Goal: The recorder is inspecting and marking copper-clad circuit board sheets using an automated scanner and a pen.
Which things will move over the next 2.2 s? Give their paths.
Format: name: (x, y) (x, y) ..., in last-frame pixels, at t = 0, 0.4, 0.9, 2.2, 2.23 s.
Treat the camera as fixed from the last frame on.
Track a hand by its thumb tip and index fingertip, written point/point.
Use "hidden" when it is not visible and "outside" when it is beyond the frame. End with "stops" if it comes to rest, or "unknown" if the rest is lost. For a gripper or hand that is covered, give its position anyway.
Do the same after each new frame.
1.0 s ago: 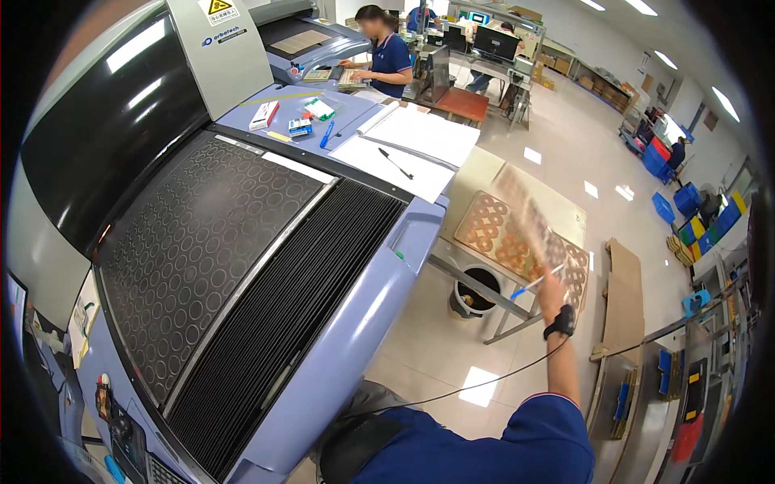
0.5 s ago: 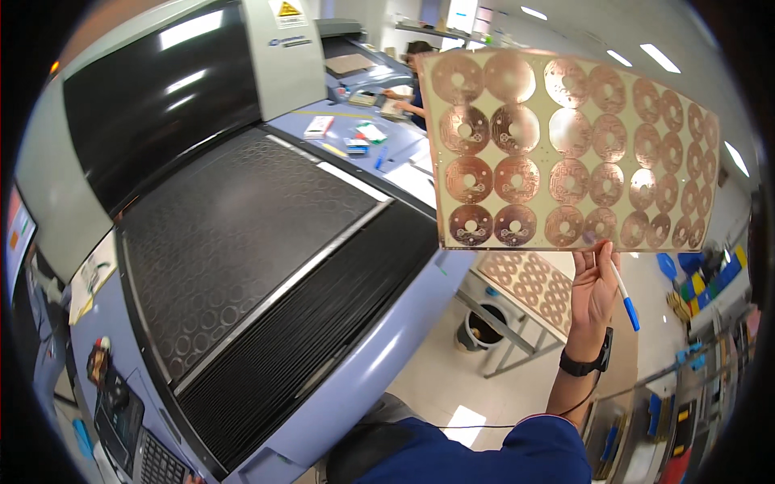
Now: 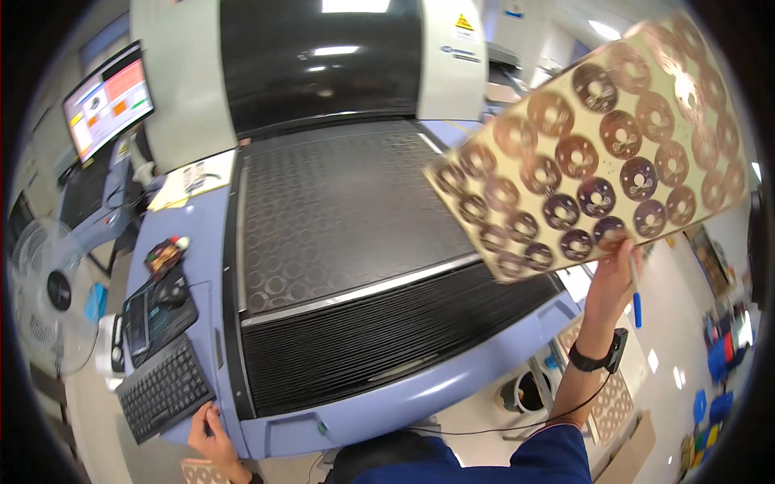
copper-clad circuit board sheet: (593, 157) (372, 197) (352, 247) (323, 204) (323, 204)
white pen with blue cap: (636, 288) (434, 242) (389, 305) (338, 314) (337, 312)
left hand: (207, 411)/(208, 404) (207, 412)/(208, 406) (206, 413)/(208, 409) (303, 315)/(302, 300) (306, 306)/(304, 291)
right hand: (630, 240)/(626, 231) (435, 224)/(426, 214) (376, 302)/(377, 285) (312, 303)/(309, 299) (311, 297)/(310, 297)

